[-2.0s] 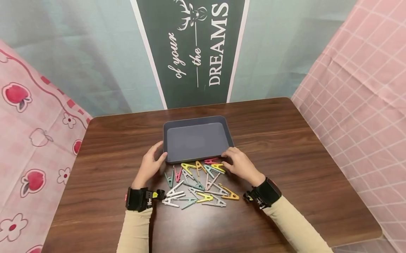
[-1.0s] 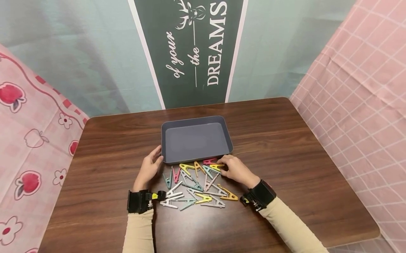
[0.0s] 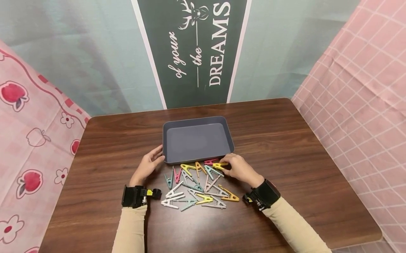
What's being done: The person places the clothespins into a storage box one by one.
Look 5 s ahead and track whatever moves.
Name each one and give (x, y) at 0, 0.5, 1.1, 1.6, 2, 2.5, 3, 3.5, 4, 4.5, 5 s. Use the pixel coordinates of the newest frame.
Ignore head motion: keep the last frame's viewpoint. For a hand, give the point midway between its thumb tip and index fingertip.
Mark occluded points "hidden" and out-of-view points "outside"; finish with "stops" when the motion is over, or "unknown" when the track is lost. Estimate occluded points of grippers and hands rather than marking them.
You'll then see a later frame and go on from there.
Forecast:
yellow clothespin: (218, 166) (217, 161) (217, 149) (219, 147) (220, 148) (220, 151) stops
right hand: (226, 169) (224, 163) (224, 151) (226, 148) (227, 149) (227, 151) (228, 153) (227, 153) (225, 150) (223, 154) (221, 164)

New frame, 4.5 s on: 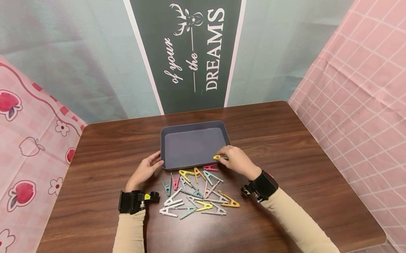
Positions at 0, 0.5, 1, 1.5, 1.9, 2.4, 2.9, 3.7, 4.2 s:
light blue clothespin: (209, 176) (209, 176) (209, 176) (209, 176) (208, 175) (207, 175) (207, 174) (204, 166) (203, 159)
right hand: (221, 158) (219, 169) (219, 175) (219, 181) (217, 179) (212, 180) (213, 179) (210, 169) (210, 162)

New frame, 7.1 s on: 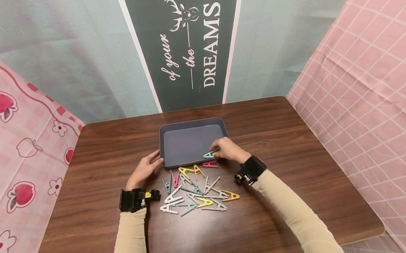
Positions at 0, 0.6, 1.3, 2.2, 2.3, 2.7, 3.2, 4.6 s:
pale pink clothespin: (207, 187) (207, 187) (207, 187) (207, 188) (207, 188) (207, 188) (208, 189) (198, 174)
right hand: (216, 154) (216, 157) (214, 169) (210, 186) (210, 187) (210, 187) (212, 189) (204, 176)

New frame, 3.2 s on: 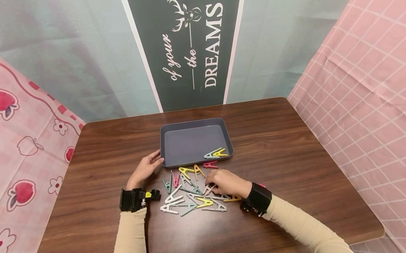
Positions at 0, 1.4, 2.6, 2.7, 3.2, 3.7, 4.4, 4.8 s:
pale pink clothespin: (209, 190) (198, 174) (192, 157) (192, 155) (192, 151) (195, 154) (199, 156) (201, 156)
right hand: (213, 190) (205, 176) (197, 160) (197, 158) (199, 153) (201, 156) (205, 157) (207, 157)

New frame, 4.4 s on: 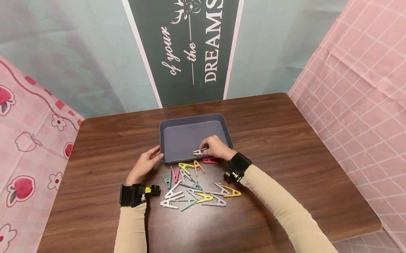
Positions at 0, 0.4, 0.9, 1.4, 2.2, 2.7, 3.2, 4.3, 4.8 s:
right hand: (205, 153) (206, 153) (207, 152) (208, 151) (206, 163) (202, 170) (200, 172) (203, 175) (206, 175)

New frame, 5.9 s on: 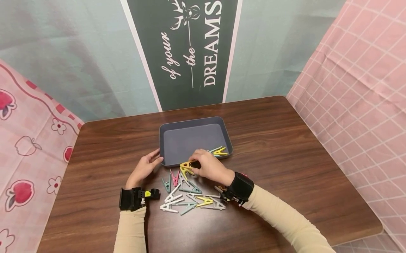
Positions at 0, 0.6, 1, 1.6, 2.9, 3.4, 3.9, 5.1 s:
orange clothespin: (187, 165) (185, 156) (185, 154) (186, 155) (191, 156) stops
right hand: (193, 168) (192, 158) (192, 156) (192, 156) (197, 156) (200, 151) (211, 145) (202, 179)

